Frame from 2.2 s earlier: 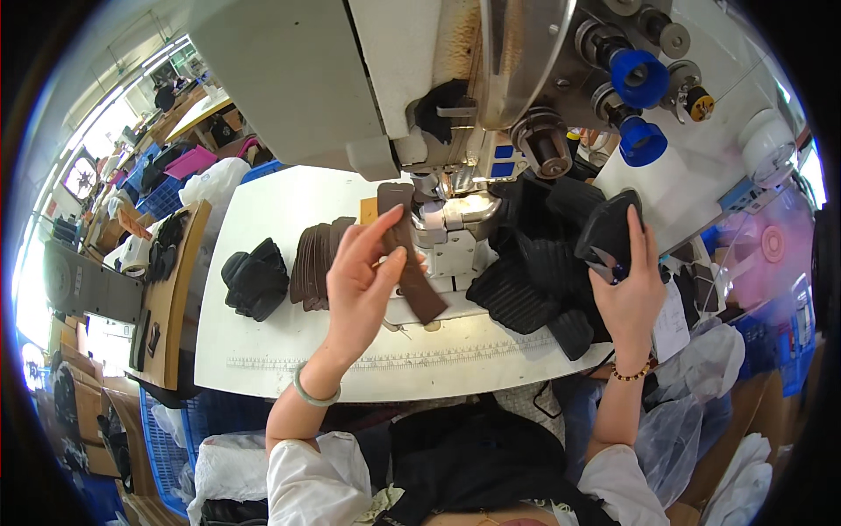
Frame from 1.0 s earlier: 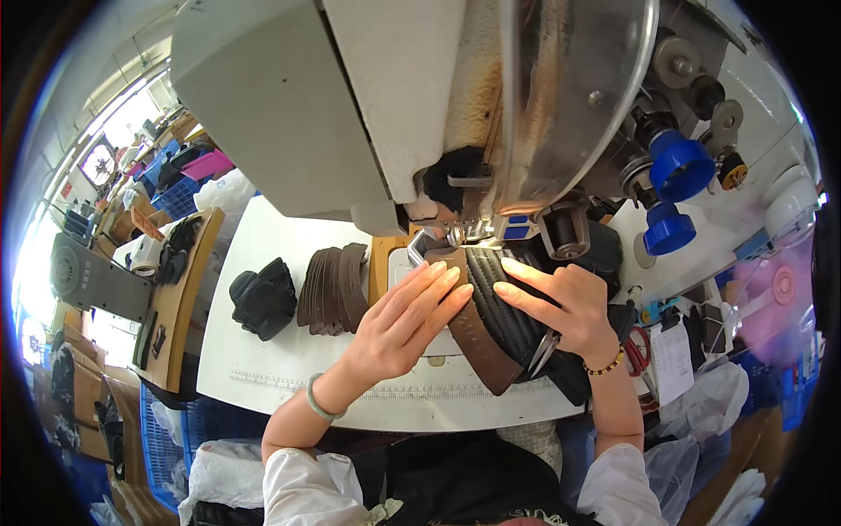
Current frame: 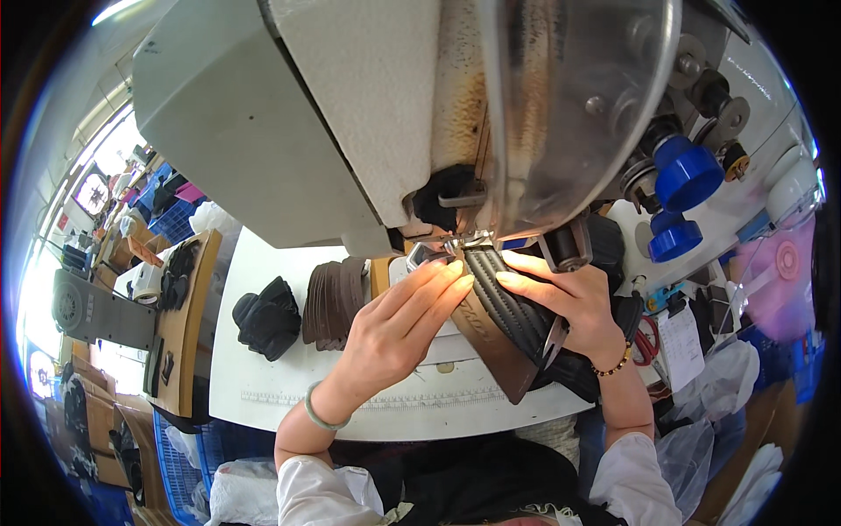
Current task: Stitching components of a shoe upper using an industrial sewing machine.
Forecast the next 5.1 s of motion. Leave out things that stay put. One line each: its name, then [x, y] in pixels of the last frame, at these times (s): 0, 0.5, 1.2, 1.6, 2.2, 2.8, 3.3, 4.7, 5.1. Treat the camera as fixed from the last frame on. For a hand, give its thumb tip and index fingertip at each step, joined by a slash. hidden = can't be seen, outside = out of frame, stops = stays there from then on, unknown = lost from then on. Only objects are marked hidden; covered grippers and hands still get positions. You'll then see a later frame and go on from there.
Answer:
thread snips with blue handle: [555, 339] [563, 322] [567, 318] [566, 323] [549, 329] [548, 320] [551, 327] hidden hidden
curved brown leather strip: [482, 331] [489, 324] [489, 331] [490, 329] [487, 322] [485, 324] [485, 327] [470, 308] [470, 308]
black ribbed shoe upper piece: [510, 305] [516, 297] [519, 299] [514, 300] [509, 296] [508, 294] [507, 293] [510, 279] [510, 279]
left hand: [433, 310]/[461, 279] [438, 303]/[460, 272] [438, 302]/[453, 282] [441, 315]/[462, 289] [451, 308]/[464, 286] [443, 318]/[464, 297] [442, 323]/[465, 299] [427, 226]/[418, 207] [426, 219]/[420, 204]
right hand: [521, 312]/[507, 275] [526, 307]/[509, 268] [528, 313]/[509, 282] [529, 322]/[509, 286] [526, 302]/[503, 285] [523, 298]/[502, 284] [523, 313]/[502, 287] [510, 212]/[521, 212] [510, 210]/[518, 209]

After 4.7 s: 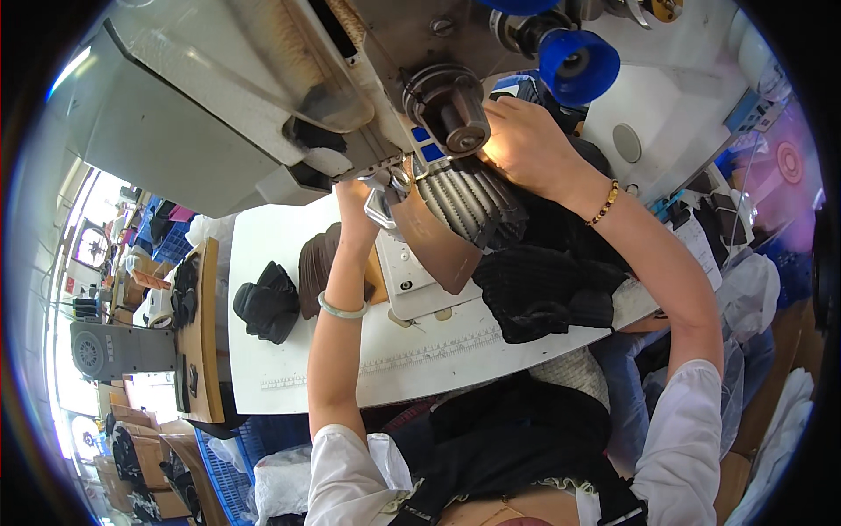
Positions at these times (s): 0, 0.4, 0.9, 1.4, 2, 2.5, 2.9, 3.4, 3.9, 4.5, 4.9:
thread snips with blue handle: hidden hidden hidden hidden [619, 150] [571, 312] [545, 314] [597, 302] [537, 248] [541, 255] [514, 251]
curved brown leather strip: [428, 237] [428, 237] [428, 237] [428, 237] [428, 237] [428, 237] [428, 237] [428, 237] [437, 247] [444, 251] [429, 235]
black ribbed shoe upper piece: [470, 201] [470, 201] [470, 201] [470, 201] [470, 201] [470, 201] [470, 201] [470, 201] [462, 206] [460, 206] [443, 195]
stitched black shoe upper piece: hidden hidden hidden hidden [190, 251] [243, 299] hidden hidden hidden hidden hidden
stack of black shoe upper pieces: [267, 302] [267, 302] [267, 302] [267, 302] [267, 302] [272, 302] [285, 309] [263, 308] stops
left hand: [394, 175]/[381, 158] [392, 169]/[383, 155] [369, 165]/[374, 149] [382, 169]/[378, 154] [165, 254]/[166, 257] [248, 285]/[244, 274] [290, 289]/[266, 263] [220, 294]/[204, 267] [417, 262]/[430, 226] [426, 268]/[435, 229] [412, 258]/[424, 219]
right hand: [468, 140]/[480, 137] [468, 138]/[477, 135] [474, 138]/[480, 134] [482, 143]/[486, 135] [611, 156]/[613, 120] [565, 353]/[566, 291] [539, 324]/[535, 285] [557, 272]/[554, 238] [517, 231]/[466, 216] [513, 233]/[468, 219] [500, 227]/[457, 207]

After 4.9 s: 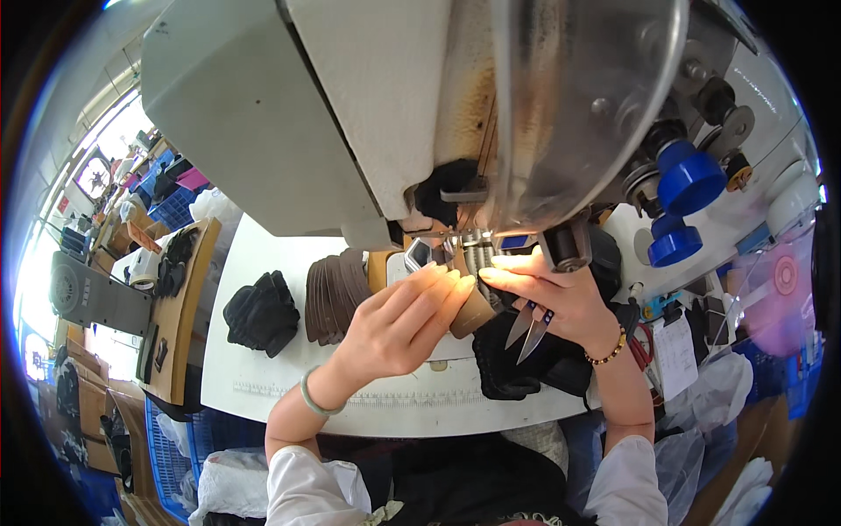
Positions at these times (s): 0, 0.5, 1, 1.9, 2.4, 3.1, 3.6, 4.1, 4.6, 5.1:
thread snips with blue handle: [531, 327] [523, 311] [527, 312] [550, 299] [549, 295] [544, 288] [538, 291] [579, 234] [629, 219] [540, 373]
curved brown leather strip: [468, 301] [464, 293] [462, 271] [462, 260] hidden hidden hidden hidden hidden hidden
black ribbed shoe upper piece: [485, 264] [490, 276] [487, 270] [489, 259] [491, 252] [495, 247] [501, 250] [581, 205] hidden hidden
left hand: [435, 312]/[460, 281] [438, 299]/[459, 269] [455, 306]/[467, 287] [444, 285]/[460, 277] [447, 277]/[457, 264] [440, 273]/[444, 260] [437, 273]/[442, 261] [433, 270]/[439, 252] [496, 338]/[518, 327] [494, 308]/[539, 309]
right hand: [520, 301]/[493, 277] [522, 285]/[490, 265] [509, 289]/[491, 273] [535, 279]/[520, 260] [540, 275]/[520, 255] [536, 269]/[523, 247] [522, 277]/[510, 247] [574, 238]/[590, 210] [627, 214]/[638, 187] [548, 352]/[552, 297]

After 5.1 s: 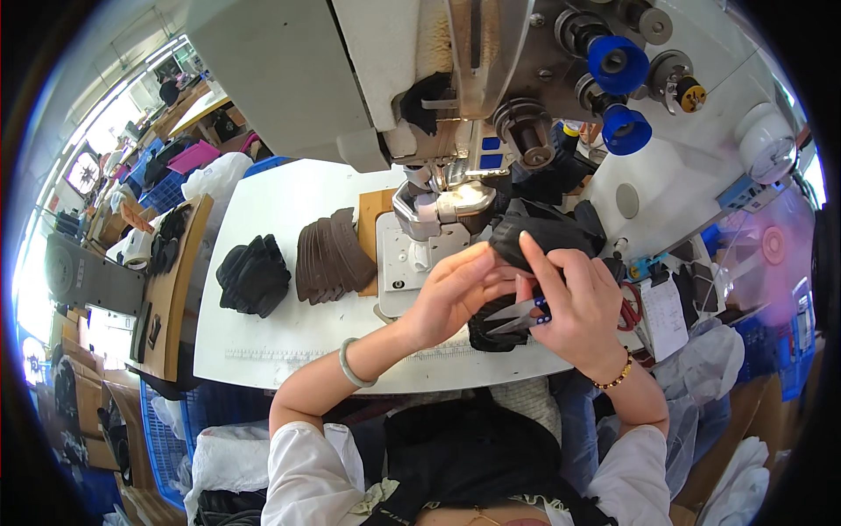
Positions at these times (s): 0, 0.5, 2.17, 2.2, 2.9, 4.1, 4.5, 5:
thread snips with blue handle: [526, 314] [518, 329] [517, 295] [517, 294] [523, 281] [530, 277] [538, 267] [528, 267]
black ribbed shoe upper piece: [536, 239] [482, 267] [483, 253] [483, 252] [488, 241] [496, 240] [496, 233] [487, 227]
curved brown leather strip: hidden [344, 246] [446, 276] [445, 275] [459, 266] [470, 262] [470, 260] [466, 254]
left hand: [476, 246]/[521, 251] [443, 235]/[458, 231] [407, 264]/[439, 232] [411, 264]/[442, 231] [408, 255]/[446, 217] [425, 244]/[443, 216] [429, 249]/[440, 226] [426, 242]/[439, 220]
right hand: [533, 297]/[531, 234] [529, 303]/[484, 257] [505, 265]/[483, 231] [505, 264]/[483, 231] [498, 265]/[484, 222] [510, 253]/[485, 228] [511, 249]/[489, 229] [503, 251]/[485, 223]

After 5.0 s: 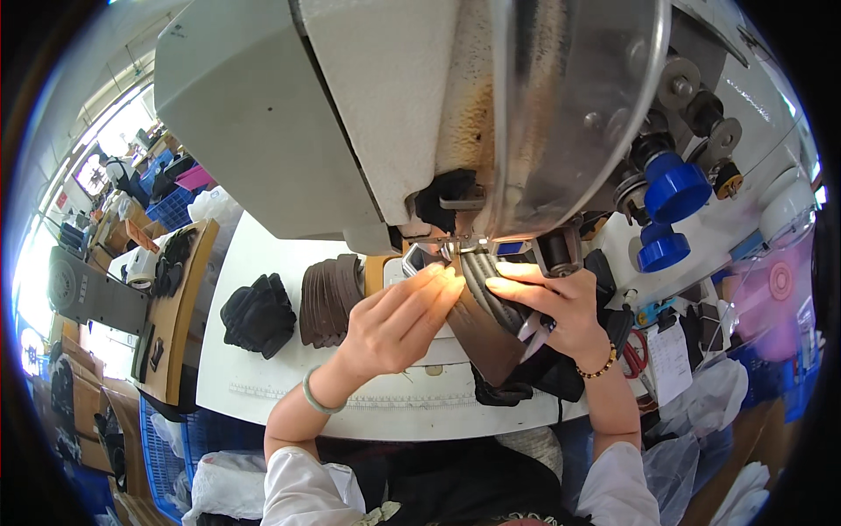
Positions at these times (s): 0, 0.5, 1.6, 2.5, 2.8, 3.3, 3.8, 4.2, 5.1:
thread snips with blue handle: [537, 330] [588, 242] hidden [616, 260] [630, 296] [534, 325] [534, 336] [538, 336] [523, 332]
stack of black shoe upper pieces: [258, 316] [258, 316] [258, 316] [273, 305] [275, 316] [262, 315] stops
black ribbed shoe upper piece: [499, 297] [513, 292] [513, 292] [513, 292] [513, 292] [503, 285] [498, 291] [496, 290] [488, 281]
curved brown leather strip: [477, 329] [471, 317] [471, 317] [471, 317] [471, 317] [471, 317] [480, 327] [480, 330] [463, 316]
left hand: [436, 302]/[450, 282] [392, 250]/[395, 234] [385, 216]/[379, 202] [265, 293]/[258, 280] [267, 287]/[256, 266] [305, 305]/[304, 273] [440, 324]/[455, 295] [442, 324]/[461, 304] [428, 316]/[453, 288]
right hand: [513, 311]/[497, 286] [564, 241]/[565, 229] [523, 231]/[521, 217] [603, 267]/[613, 239] [584, 301]/[605, 272] [538, 301]/[510, 293] [524, 314]/[502, 298] [526, 312]/[502, 299] [519, 307]/[496, 283]

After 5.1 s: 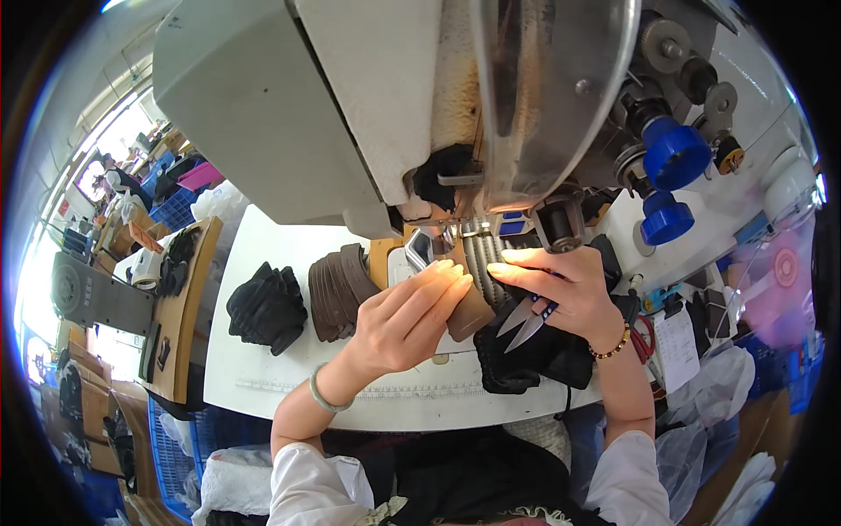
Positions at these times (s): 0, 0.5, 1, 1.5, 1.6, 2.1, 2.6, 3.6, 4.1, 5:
thread snips with blue handle: [528, 318] [524, 312] [543, 296] [543, 292] [541, 296] [552, 299] [544, 301] [526, 307] [516, 302] [525, 296]
black ribbed shoe upper piece: [491, 267] [487, 260] [483, 261] [486, 265] [487, 264] [489, 261] [485, 261] [484, 260] [480, 252] [485, 249]
curved brown leather strip: [467, 301] [466, 293] [452, 273] [461, 266] [462, 265] [461, 264] [457, 257] [456, 258] [454, 252] [456, 251]
left hand: [433, 304]/[457, 275] [438, 299]/[458, 269] [439, 291]/[453, 267] [465, 299]/[472, 286] [466, 300]/[472, 288] [463, 300]/[471, 291] [453, 295]/[468, 283] [437, 304]/[455, 279] [434, 293]/[447, 268] [445, 275]/[450, 258]
right hand: [524, 293]/[500, 269] [520, 288]/[498, 265] [535, 280]/[498, 259] [533, 276]/[499, 259] [532, 276]/[498, 260] [525, 282]/[499, 261] [530, 286]/[499, 267] [502, 284]/[494, 270] [510, 282]/[491, 265] [522, 281]/[504, 262]

